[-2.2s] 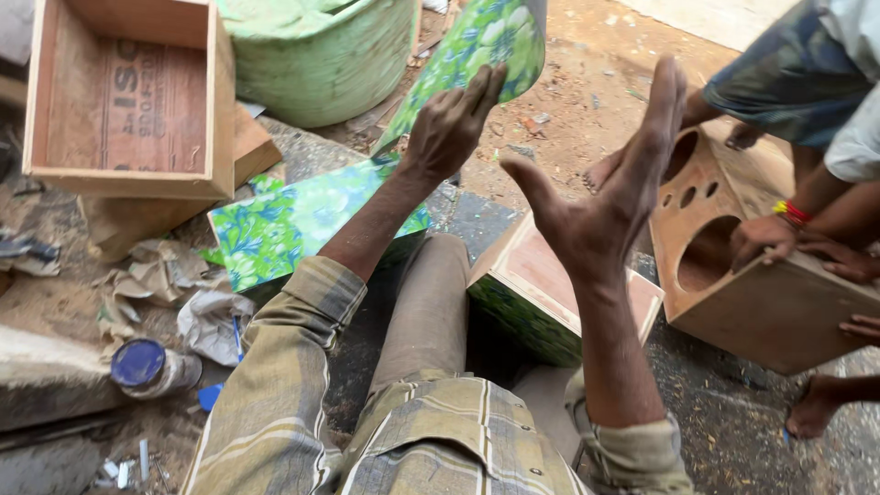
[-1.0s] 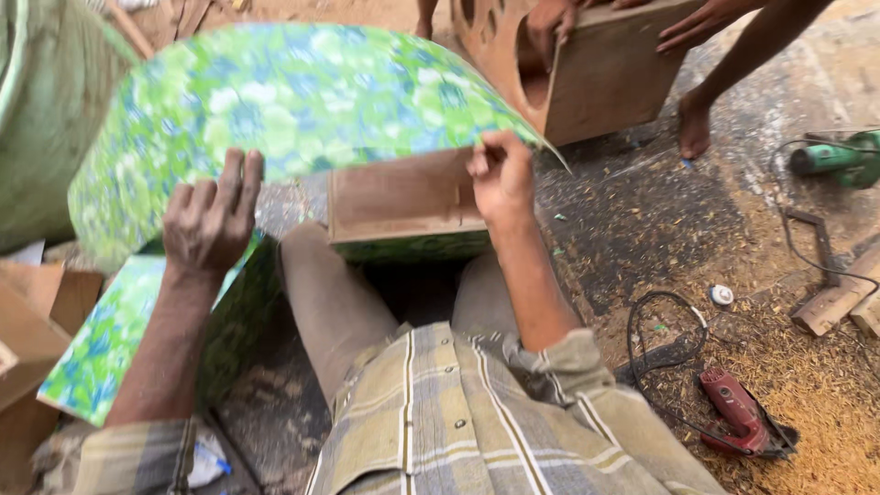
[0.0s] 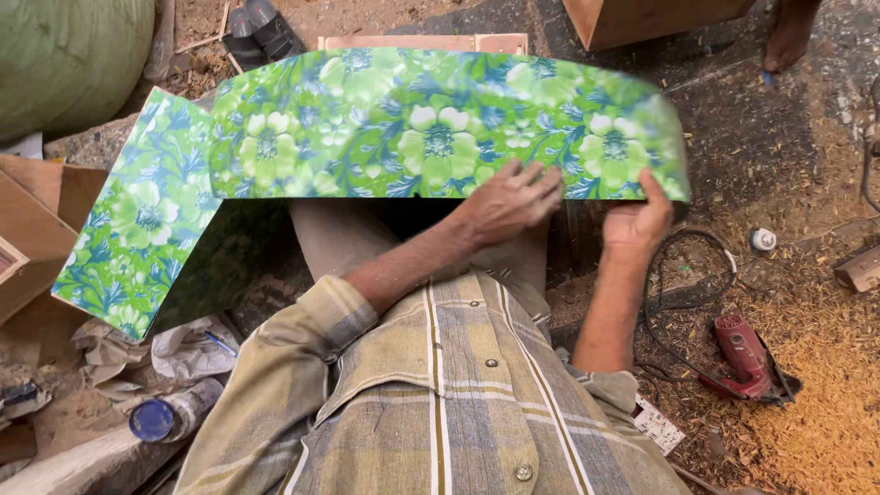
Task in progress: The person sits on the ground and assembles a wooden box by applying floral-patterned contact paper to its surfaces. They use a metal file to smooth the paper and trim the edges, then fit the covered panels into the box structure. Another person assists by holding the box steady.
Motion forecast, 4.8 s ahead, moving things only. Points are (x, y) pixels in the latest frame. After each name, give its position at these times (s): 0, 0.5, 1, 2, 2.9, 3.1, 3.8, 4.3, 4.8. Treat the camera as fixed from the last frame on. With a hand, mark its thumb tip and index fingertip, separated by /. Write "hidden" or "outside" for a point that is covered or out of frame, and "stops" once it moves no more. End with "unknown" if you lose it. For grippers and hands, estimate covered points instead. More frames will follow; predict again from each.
long green floral laminate sheet: (447, 127) (552, 134) (561, 118) (560, 109) (539, 120) (561, 126) (550, 137) (549, 128) (540, 114)
flat metal file: hidden hidden hidden hidden hidden hidden (561, 214) (548, 239) (660, 264)
left hand: (549, 206)/(551, 177) (345, 134)/(297, 99) (368, 123)/(318, 98) (374, 142)/(313, 111) (435, 126)/(460, 98) (479, 114)/(472, 87) (514, 113)/(500, 73) (504, 123)/(498, 70) (519, 103)/(510, 60)
right hand: (647, 174)/(658, 159) (779, 188)/(784, 166) (643, 159)/(664, 147) (628, 156)/(655, 143) (617, 161)/(645, 144) (630, 169)/(660, 155) (557, 219)/(577, 205) (543, 247)/(552, 246) (629, 241)/(617, 248)

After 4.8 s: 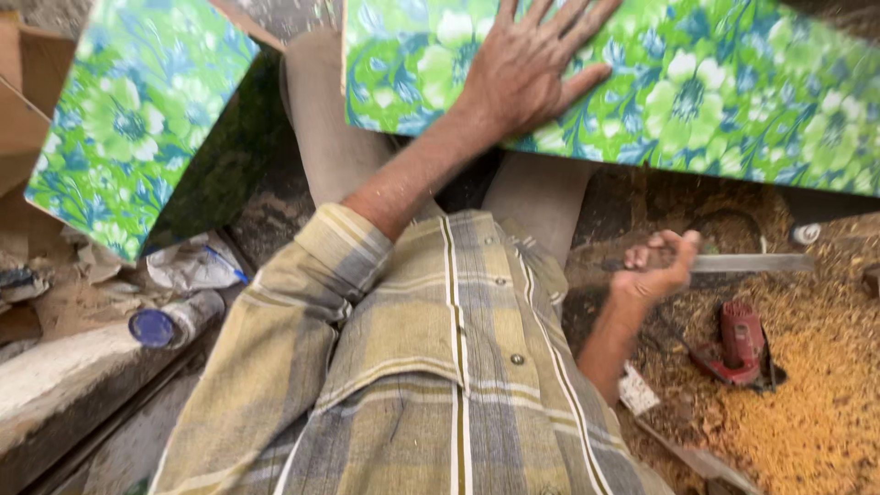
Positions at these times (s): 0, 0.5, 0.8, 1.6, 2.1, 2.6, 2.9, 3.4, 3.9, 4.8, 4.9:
long green floral laminate sheet: (626, 85) (617, 83) (618, 83) (601, 103) (612, 97) (649, 121) (664, 123) (661, 117) (663, 120) (662, 146) (667, 139)
flat metal file: (715, 263) (726, 197) (722, 197) (720, 215) (716, 207) (777, 160) (645, 57) (631, 37) (629, 45) (604, 70) (624, 75)
left hand: (605, 70)/(600, 6) (587, 87)/(590, 13) (584, 85)/(588, 12) (589, 104)/(590, 25) (587, 95)/(585, 15) (597, 106)/(603, 24) (593, 108)/(600, 25) (593, 103)/(603, 27) (590, 106)/(600, 31) (581, 112)/(594, 41) (585, 112)/(597, 40)
right hand: (685, 233)/(667, 238) (688, 166)/(687, 173) (685, 164)/(681, 176) (687, 182)/(690, 193) (679, 176)/(679, 191) (679, 209)/(701, 183) (618, 106)/(637, 71) (612, 94)/(619, 72) (610, 98)/(613, 81) (598, 123)/(613, 94) (595, 120)/(612, 87)

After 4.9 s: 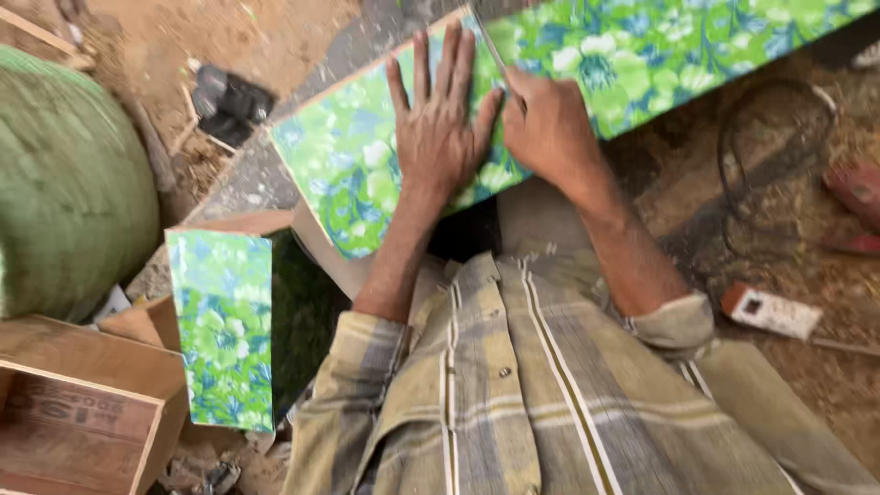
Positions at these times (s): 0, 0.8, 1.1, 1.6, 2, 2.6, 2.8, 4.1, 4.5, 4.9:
long green floral laminate sheet: (577, 71) (533, 73) (547, 58) (552, 56) (550, 55) (547, 60) (590, 67) outside stops
flat metal file: (495, 58) (671, 66) (712, 100) (675, 78) (609, 82) (486, 88) (502, 119) (527, 98) (514, 92) (518, 87)
left hand: (491, 105)/(457, 46) (470, 82)/(433, 26) (470, 75)/(436, 27) (468, 80)/(436, 34) (469, 75)/(439, 31) (462, 72)/(430, 27) (459, 71)/(429, 25) (458, 76)/(413, 22) (460, 64)/(418, 21) (461, 65)/(417, 15)
right hand: (499, 108)/(495, 72) (643, 81)/(660, 57) (648, 122)/(651, 139) (610, 102)/(626, 109) (604, 147)/(590, 135) (516, 150)/(515, 137) (515, 159)/(516, 141) (491, 154)/(503, 148) (475, 147)/(494, 140) (476, 145)/(490, 134)

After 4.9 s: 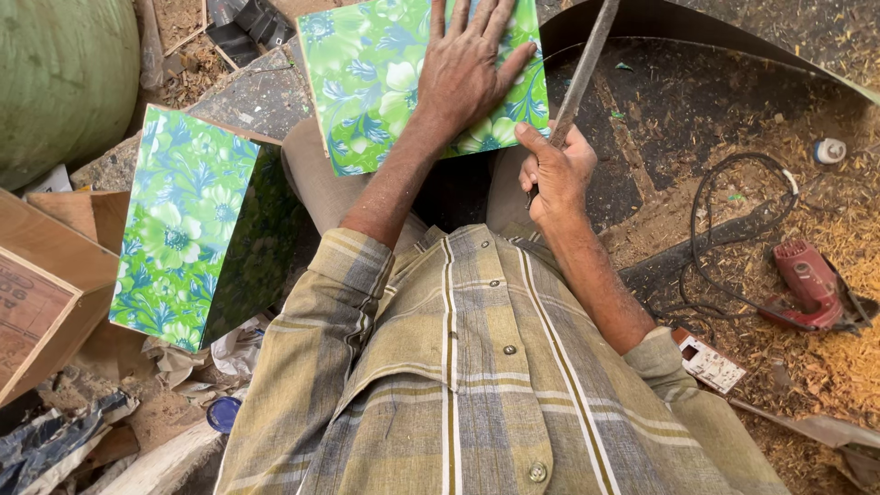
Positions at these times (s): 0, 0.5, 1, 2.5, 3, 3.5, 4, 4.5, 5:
rectangular green floral laminate panel: (424, 80) (412, 107) (421, 101) (411, 98) (413, 83) (415, 76) (416, 74) (403, 95) (408, 92)
flat metal file: (577, 85) (557, 93) (556, 72) (548, 53) (554, 35) (556, 43) (562, 44) (556, 57) (564, 67)
left hand: (533, 45)/outside (356, 137)/(306, 102) (329, 153)/(319, 154) (326, 147)/(316, 161) (342, 142)/(314, 153) (367, 129)/(356, 72) (368, 119)/(362, 69) (356, 130)/(353, 83) (357, 141)/(349, 66)
right hand: (521, 128)/(533, 123) (510, 124)/(532, 115) (511, 114)/(537, 119) (519, 105)/(527, 111) (521, 103)/(530, 107) (524, 109)/(533, 113) (528, 109)/(536, 116) (522, 93)/(533, 102) (527, 96)/(537, 101)

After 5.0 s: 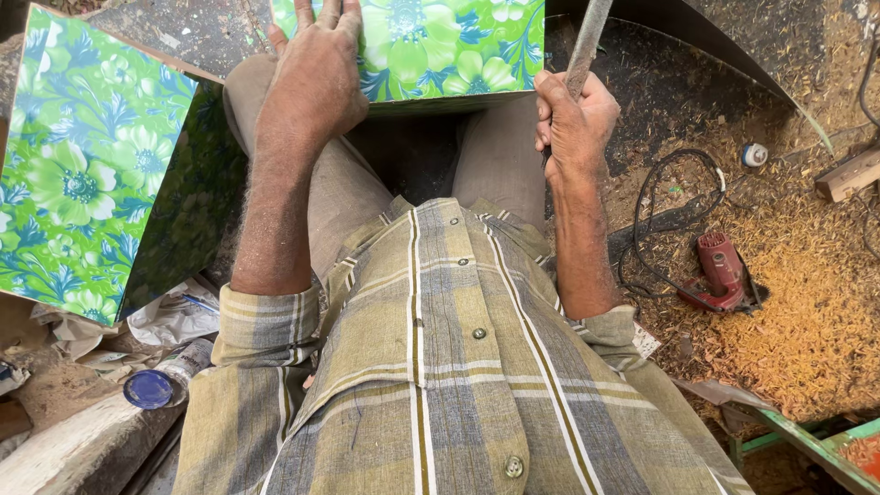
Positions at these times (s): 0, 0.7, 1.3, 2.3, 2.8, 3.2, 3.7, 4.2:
rectangular green floral laminate panel: (413, 44) (407, 33) (401, 23) (391, 31) outside outside outside (383, 1)
flat metal file: (584, 52) (593, 63) (556, 75) outside outside outside outside outside
right hand: (541, 76)/(548, 84) (561, 79)/(564, 82) (554, 135)/(556, 105) (511, 51)/(522, 64) (510, 1)/(524, 33) (504, 8)/(506, 36) (497, 11)/(502, 43) (497, 20)/(499, 53)

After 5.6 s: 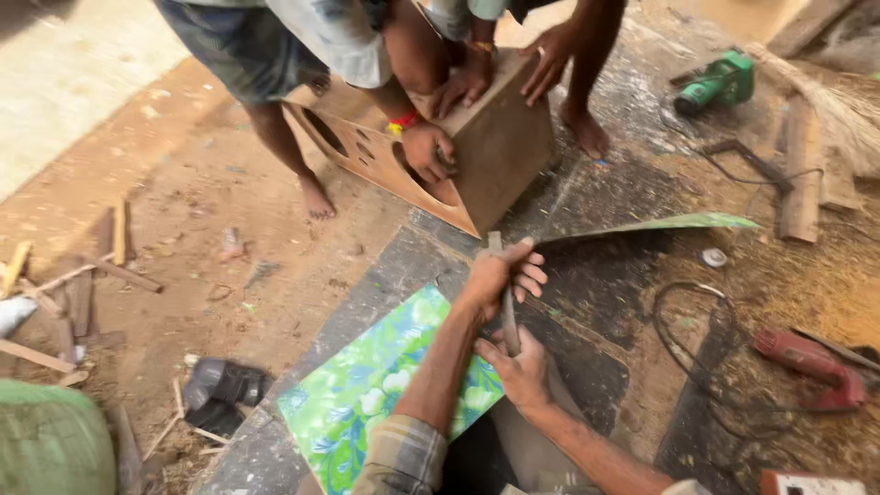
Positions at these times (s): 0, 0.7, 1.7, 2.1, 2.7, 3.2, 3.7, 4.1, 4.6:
flat metal file: (506, 302) (503, 306) (519, 329) (512, 323) (518, 167) (533, 135) (544, 114) (541, 105) (541, 108)
left hand: (516, 238)/(525, 255) (523, 237)/(523, 265) (543, 254)/(544, 284) (524, 245)/(529, 274) (469, 227)/(491, 242) (460, 228)/(483, 243) stops
right hand: (469, 342)/(484, 341) (473, 340)/(485, 341) (499, 364)/(512, 362) (505, 351)/(507, 347) (541, 202)/(544, 189) (543, 159)/(545, 153) (558, 137)/(561, 135) stops

